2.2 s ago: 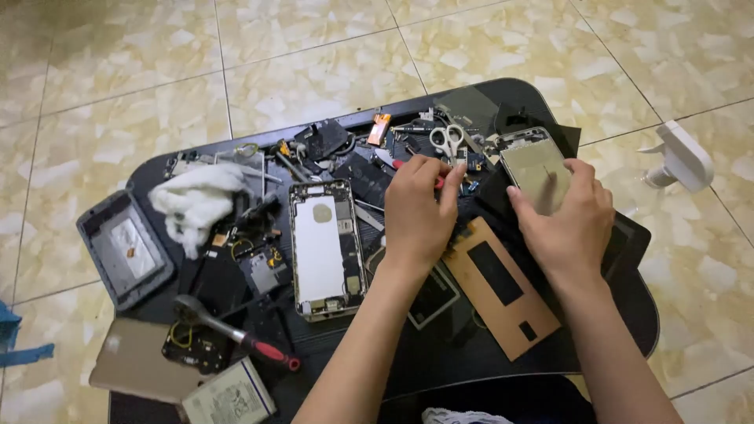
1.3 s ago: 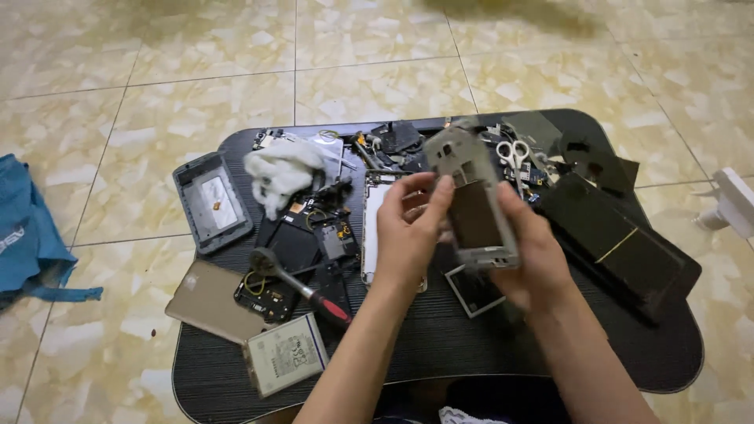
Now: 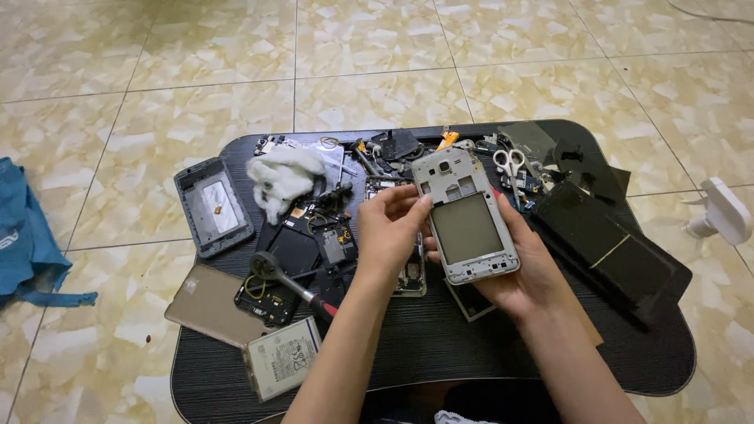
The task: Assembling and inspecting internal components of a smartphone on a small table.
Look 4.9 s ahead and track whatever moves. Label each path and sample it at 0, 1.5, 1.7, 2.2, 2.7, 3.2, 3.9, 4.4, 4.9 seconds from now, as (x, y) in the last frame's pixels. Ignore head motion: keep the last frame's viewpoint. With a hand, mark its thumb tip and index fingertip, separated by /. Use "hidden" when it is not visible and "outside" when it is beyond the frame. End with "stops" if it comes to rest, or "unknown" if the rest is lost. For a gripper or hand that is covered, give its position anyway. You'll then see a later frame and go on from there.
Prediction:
grey phone mid-frame: (464, 214) (452, 242) (456, 243) (455, 232) (463, 221) (491, 219) (491, 215) (483, 217) (478, 223)
thin grey display panel: (467, 228) (453, 246) (458, 245) (456, 236) (436, 244) (434, 241) (426, 242) (419, 244) (433, 244)
left hand: (434, 198)/(419, 188) (424, 220)/(428, 222) (420, 219)/(428, 222) (424, 202)/(425, 210) (446, 192)/(452, 207) (402, 191)/(453, 193) (392, 195)/(444, 192) (392, 199)/(438, 195) (411, 201)/(441, 217)
right hand: (497, 191)/(452, 196) (434, 252)/(462, 191) (434, 253)/(487, 183) (483, 223)/(470, 220) (476, 230)/(461, 205) (526, 223)/(522, 193) (524, 220)/(525, 193) (515, 220)/(511, 196) (505, 224)/(502, 198)

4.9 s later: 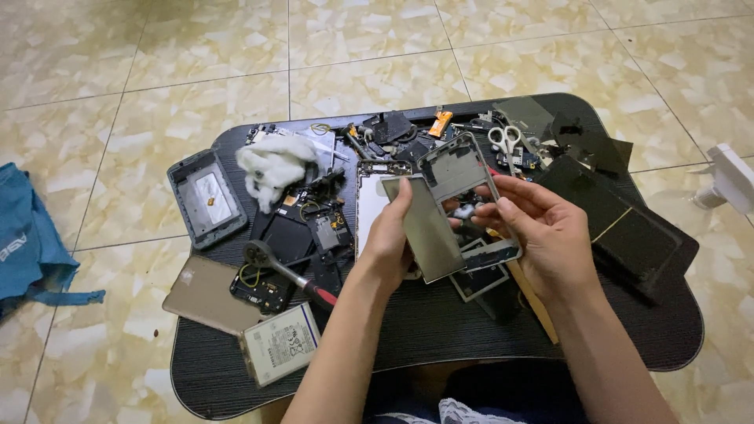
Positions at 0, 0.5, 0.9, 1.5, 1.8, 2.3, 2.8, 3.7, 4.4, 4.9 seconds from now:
grey phone mid-frame: (470, 203) (463, 204) (443, 188) (463, 204) (466, 205) (464, 206) (466, 210) (568, 175) (578, 180) (578, 187)
thin grey display panel: (425, 227) (428, 228) (430, 188) (464, 211) (468, 212) (465, 211) (467, 215) (570, 178) (579, 183) (581, 190)
left hand: (400, 183)/(434, 200) (423, 172)/(422, 195) (483, 159)/(425, 190) (444, 178)/(432, 187) (459, 202)/(433, 185) (468, 210)/(434, 188) (471, 213)/(435, 196) (436, 174)/(431, 175) (358, 174)/(361, 196) (337, 184)/(339, 189)
right hand: (497, 202)/(494, 177) (480, 207)/(482, 178) (457, 220)/(467, 173) (479, 219)/(480, 211) (488, 220)/(489, 213) (481, 219)/(480, 215) (489, 223)/(490, 216) (614, 194)/(616, 180) (591, 187)/(606, 170) (475, 196)/(473, 196)

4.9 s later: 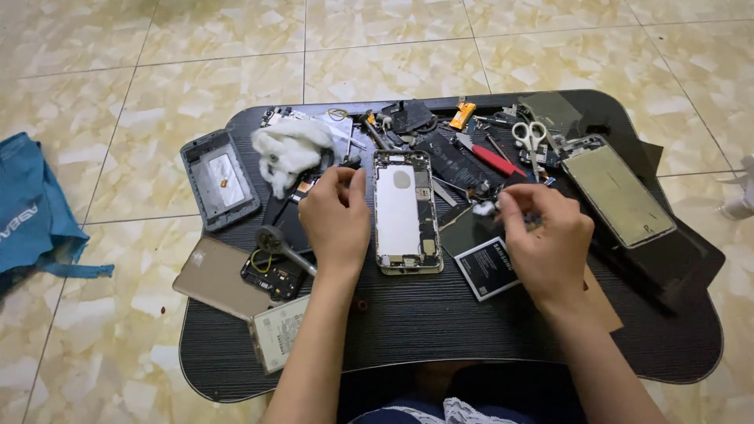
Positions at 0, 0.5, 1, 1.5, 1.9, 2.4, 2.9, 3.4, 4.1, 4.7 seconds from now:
silver iPhone rear housing: (405, 210) (405, 210) (406, 210) (420, 199) (441, 181) (441, 175) (445, 178) (400, 198) (400, 207) (401, 207)
small black perforated plate: (528, 193) (528, 193) (528, 193) (528, 193) (528, 193) (528, 193) (528, 193) (528, 193) (515, 209) (482, 220)
left hand: (359, 174)/(360, 179) (355, 175)/(350, 173) (378, 187)/(368, 200) (386, 182)/(385, 189) (412, 178)/(411, 181) (417, 186)/(422, 176) (418, 186)/(424, 177) (365, 186)/(364, 180) (373, 189)/(375, 186) (372, 188)/(375, 186)
right hand: (501, 195)/(500, 194) (496, 203)/(492, 192) (493, 206)/(484, 185) (458, 207)/(461, 176) (462, 204)/(468, 150) (473, 204)/(470, 148) (475, 204)/(475, 149) (470, 219)/(469, 208) (535, 219)/(538, 193) (508, 227)/(501, 217)

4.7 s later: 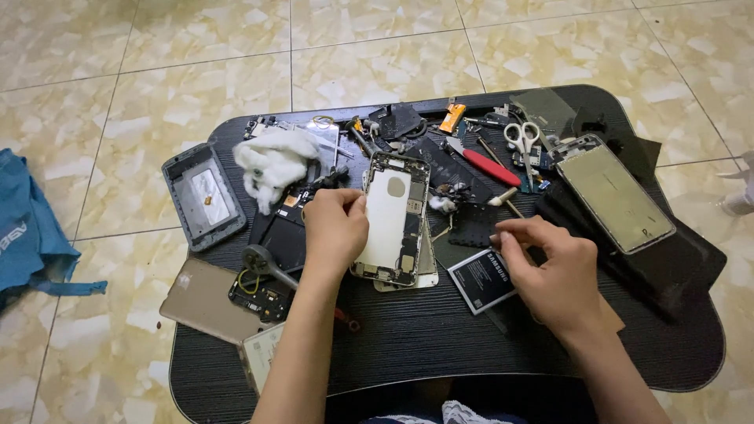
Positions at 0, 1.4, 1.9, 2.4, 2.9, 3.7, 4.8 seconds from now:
silver iPhone rear housing: (390, 219) (386, 220) (385, 222) (273, 216) (279, 245) (319, 267) (376, 264)
white iPhone screen assembly: (424, 261) (424, 261) (424, 261) (424, 261) (424, 261) (401, 229) (462, 244)
left hand: (360, 199)/(364, 196) (364, 201)/(367, 202) (380, 209)/(365, 201) (256, 200)/(252, 196) (271, 216)/(270, 211) (303, 219)/(308, 214) (288, 239)/(284, 224)
right hand: (501, 236)/(493, 225) (494, 180)/(495, 165) (467, 211)/(469, 191) (507, 208)/(503, 197) (383, 243)/(415, 214) (371, 248)/(446, 199) (448, 225)/(495, 203)

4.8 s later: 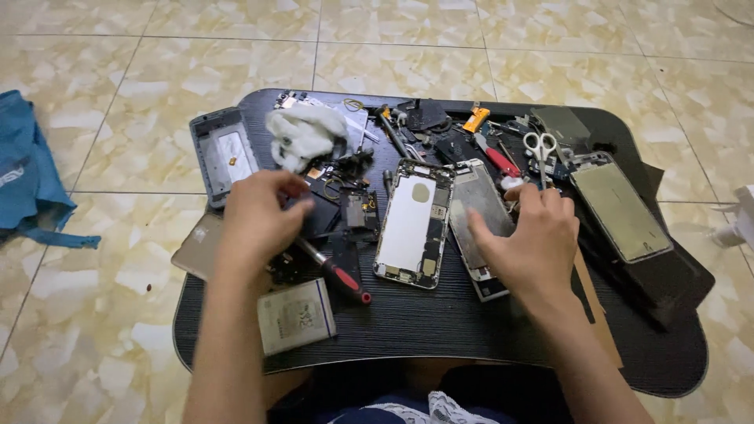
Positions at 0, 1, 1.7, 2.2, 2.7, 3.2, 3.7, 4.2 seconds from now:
white iPhone screen assembly: (482, 227) (496, 210) stops
ratchet wrench with red and black handle: (320, 259) (317, 260) (372, 215) (388, 209) (397, 206) (400, 205) (387, 206) (387, 207)
left hand: (309, 206)/(306, 192) (227, 197)/(235, 197) (263, 191)/(269, 189) (329, 153)/(338, 152) (328, 153)/(340, 144) (332, 154)/(343, 151) (291, 137)/(343, 135) (297, 143)/(344, 136)
right hand: (465, 213)/(511, 199) (346, 272)/(369, 263) (402, 225)/(381, 253) (424, 223)/(401, 250) (436, 219)/(414, 246) (439, 219)/(418, 246) (411, 248)/(409, 228) (411, 245)/(413, 222)

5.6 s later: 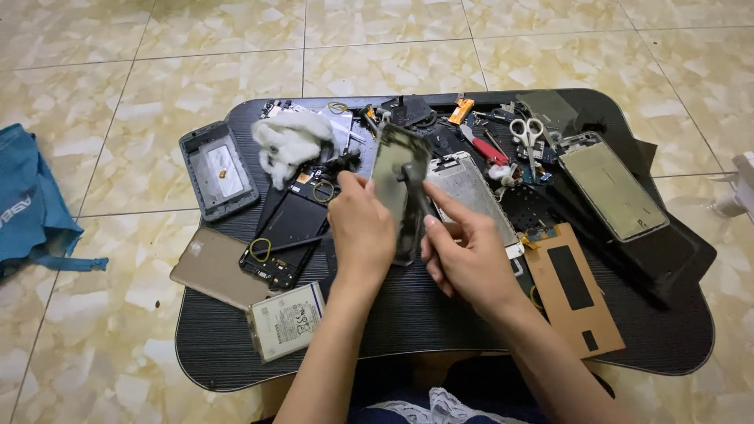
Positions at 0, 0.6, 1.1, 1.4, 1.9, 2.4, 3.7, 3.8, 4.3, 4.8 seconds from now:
silver iPhone rear housing: (397, 192) (424, 165) (422, 167) (422, 167) (428, 180) (436, 190) (431, 202) stops
ratchet wrench with red and black handle: (426, 207) (427, 204) (427, 203) (427, 203) (436, 202) (422, 212) (432, 206) (423, 209) (391, 206) (381, 210)
crumpled white cloth: (290, 141) (290, 141) (290, 141) (290, 141) (290, 141) (290, 141) (290, 141) (290, 141) (294, 131) (266, 122)
left hand: (367, 182)/(368, 191) (391, 187)/(394, 178) (395, 182)/(395, 174) (397, 183)/(397, 173) (404, 185)/(405, 179) (427, 197)/(420, 199) (387, 210)/(372, 208) (380, 212)/(367, 209) (300, 158)/(294, 157) (256, 151)/(259, 148)
right hand: (428, 219)/(421, 183) (434, 218)/(417, 180) (435, 218)/(416, 182) (433, 219)/(413, 183) (442, 218)/(423, 182) (427, 225)/(425, 185) (435, 217)/(431, 196) (429, 220)/(425, 200) (391, 215)/(389, 199) (380, 220)/(386, 206)

